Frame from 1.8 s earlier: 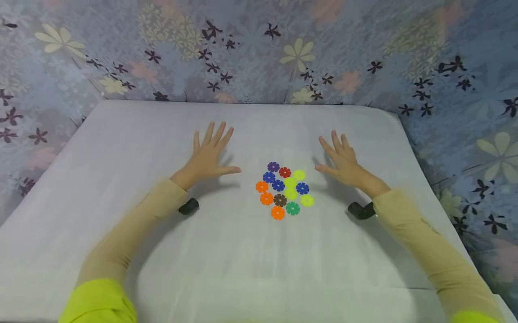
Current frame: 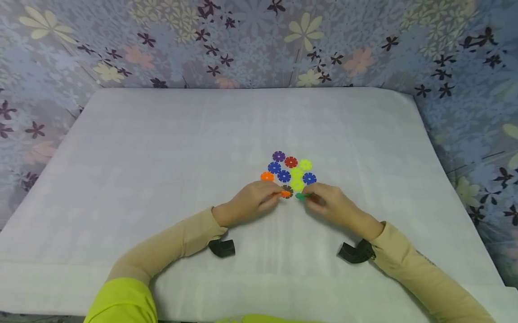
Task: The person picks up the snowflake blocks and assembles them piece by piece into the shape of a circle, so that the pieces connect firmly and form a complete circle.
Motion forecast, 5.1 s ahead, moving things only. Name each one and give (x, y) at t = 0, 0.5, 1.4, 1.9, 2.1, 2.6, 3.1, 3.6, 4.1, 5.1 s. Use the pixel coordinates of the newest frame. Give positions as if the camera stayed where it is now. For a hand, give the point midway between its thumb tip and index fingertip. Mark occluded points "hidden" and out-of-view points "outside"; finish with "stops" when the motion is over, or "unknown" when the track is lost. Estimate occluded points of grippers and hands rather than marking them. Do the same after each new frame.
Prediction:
orange snowflake block: (285, 193) (275, 162) (277, 167) (276, 169) (277, 170) (273, 167) stops
green snowflake block: (301, 196) (288, 163) (290, 168) (287, 170) stops
yellow snowflake block: (314, 192) (314, 192) (314, 192) (314, 192) (314, 192) (314, 192) (311, 190) (304, 178) (296, 170) (295, 169)
left hand: (287, 194) (281, 162) (283, 168) stops
right hand: (311, 195) (299, 161) (299, 166) (297, 169) (295, 169) (303, 176) (317, 193) (307, 182) (304, 174) (304, 170)

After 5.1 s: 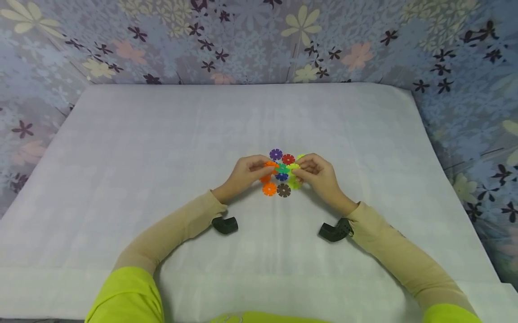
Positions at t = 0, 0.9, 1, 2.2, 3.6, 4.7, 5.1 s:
orange snowflake block: (271, 165) (269, 186) (267, 185) (261, 184) (262, 194) (254, 190) (255, 189)
green snowflake block: (282, 169) (279, 178) (277, 180) (269, 176) (268, 184) (262, 182) (262, 180)
yellow snowflake block: (293, 168) (286, 173) (284, 171) (277, 169) (276, 177) (270, 176) (270, 173)
brown snowflake block: (283, 190) (283, 190) (283, 190) (288, 171) (287, 170) (281, 174) (280, 170)
blue snowflake block: (281, 176) (281, 176) (281, 176) (281, 176) (281, 176) (288, 175) (292, 169)
right hand: (301, 168) (300, 171) (299, 171) (298, 172) (295, 173) (294, 176) (298, 166)

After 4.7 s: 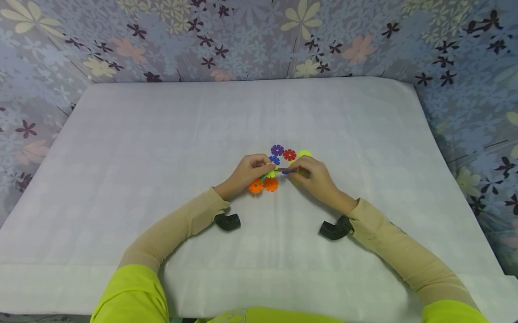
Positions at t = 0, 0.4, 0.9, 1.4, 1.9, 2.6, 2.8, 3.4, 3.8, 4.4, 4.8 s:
orange snowflake block: (256, 187) (257, 185) (258, 185) (259, 185) (257, 184) (257, 188) (257, 188) (261, 200) (257, 200) (264, 203) (266, 205)
green snowflake block: (263, 179) (263, 176) (265, 176) (265, 175) (265, 174) (264, 178) (263, 180) (264, 190) (260, 190) (265, 193) (266, 194)
yellow snowflake block: (271, 172) (271, 169) (272, 170) (273, 169) (273, 170) (271, 174) (271, 174) (268, 182) stops
right hand: (295, 172) (299, 162) (303, 162) (303, 163) (302, 162) (300, 169) (300, 171) (296, 170) (295, 174) (304, 178) (303, 174)

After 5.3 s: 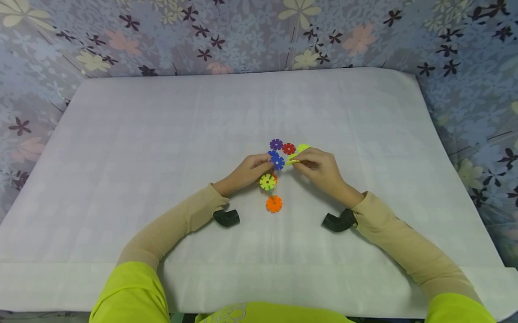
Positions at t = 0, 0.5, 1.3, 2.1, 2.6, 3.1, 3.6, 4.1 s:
orange snowflake block: (274, 204) (271, 207) (269, 202) (267, 199) (266, 208) (275, 214) (286, 206) (295, 208)
green snowflake block: (271, 193) (269, 195) (267, 190) (265, 188) (266, 195) (271, 204) (279, 198) (286, 201)
yellow snowflake block: (268, 182) (266, 184) (264, 180) (263, 179) (264, 185) (268, 193) (273, 189) (278, 193)
blue snowflake block: (278, 162) (279, 166) (278, 165) (277, 165) (279, 168) (276, 173) stops
yellow snowflake block: (293, 161) (294, 163) (293, 162) (291, 162) (290, 166) (286, 168) (282, 162) (284, 163)
right hand: (299, 164) (299, 166) (298, 166) (300, 168) (297, 171) (297, 163) (316, 159) (309, 156)

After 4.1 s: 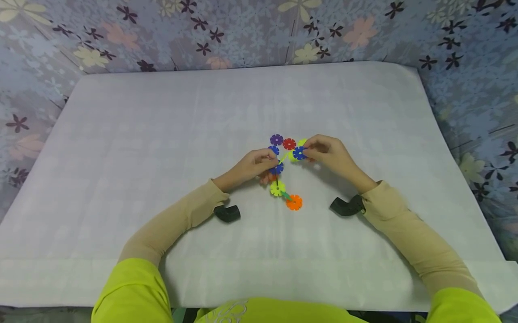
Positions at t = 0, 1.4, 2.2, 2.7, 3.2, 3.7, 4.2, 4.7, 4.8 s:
orange snowflake block: (295, 203) (275, 215) (269, 213) (266, 212) (265, 213) (266, 217) (267, 215) (286, 208) (287, 208)
green snowflake block: (286, 196) (269, 206) (264, 201) (262, 201) (261, 202) (262, 208) (259, 207) (276, 203) (277, 203)
yellow snowflake block: (278, 188) (265, 196) (261, 190) (260, 189) (259, 191) (258, 197) (253, 197) (267, 196) (268, 196)
brown snowflake block: (277, 179) (268, 186) (266, 181) (265, 181) (265, 182) (260, 187) (253, 186) (264, 187) (266, 187)
blue snowflake block: (277, 168) (273, 177) (272, 172) (272, 172) (270, 173) (264, 178) (254, 176) (260, 175) (262, 175)
yellow snowflake block: (284, 158) (283, 170) (282, 167) (282, 168) (281, 168) (275, 171) (262, 167) stops
blue snowflake block: (299, 153) (293, 164) (293, 163) (293, 165) (289, 166) (283, 164) (272, 159) (272, 154) (273, 154)
orange snowflake block: hidden hidden hidden hidden hidden hidden (269, 176) (277, 165) (286, 161)
left hand: (283, 166) (282, 173) (280, 168) (279, 169) (279, 169) (284, 166) (273, 160) stops
right hand: (309, 151) (302, 160) (301, 160) (301, 161) (297, 162) (293, 161) (281, 179) (290, 169) (296, 161)

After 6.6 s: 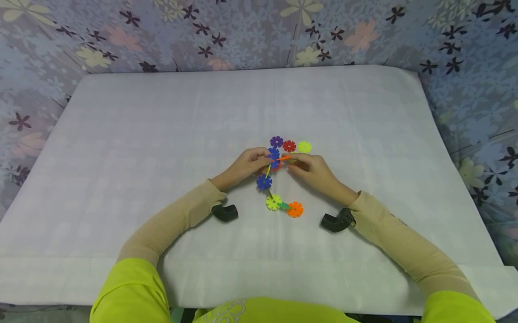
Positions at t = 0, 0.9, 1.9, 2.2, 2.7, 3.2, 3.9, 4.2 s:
yellow snowflake block: (274, 202) (272, 199) (271, 199) (270, 200) (271, 206) (275, 212) stops
brown snowflake block: (270, 193) (266, 190) (266, 191) (265, 192) (266, 196) (267, 203) stops
blue snowflake block: (264, 182) (261, 180) (262, 181) (261, 181) (262, 186) (263, 193) stops
yellow snowflake block: (268, 170) (265, 169) (265, 170) (265, 170) (266, 175) (265, 182) (260, 186) (261, 184)
blue snowflake block: (274, 161) (271, 159) (272, 160) (272, 161) (274, 165) (268, 172) (260, 174) (261, 173)
orange snowflake block: (282, 159) (280, 155) (280, 159) (280, 159) (282, 164) (275, 165) (268, 166) (269, 165)
orange snowflake block: (277, 168) (292, 161) (293, 157) (293, 157) (292, 162) (285, 159) (277, 161) (278, 159)
blue snowflake block: (274, 152) (274, 152) (274, 152) (274, 152) (274, 152) (274, 152) (279, 162) (281, 166)
right hand: (292, 163) (300, 159) (300, 154) (302, 155) (302, 162) (295, 157) (288, 174) (288, 177)

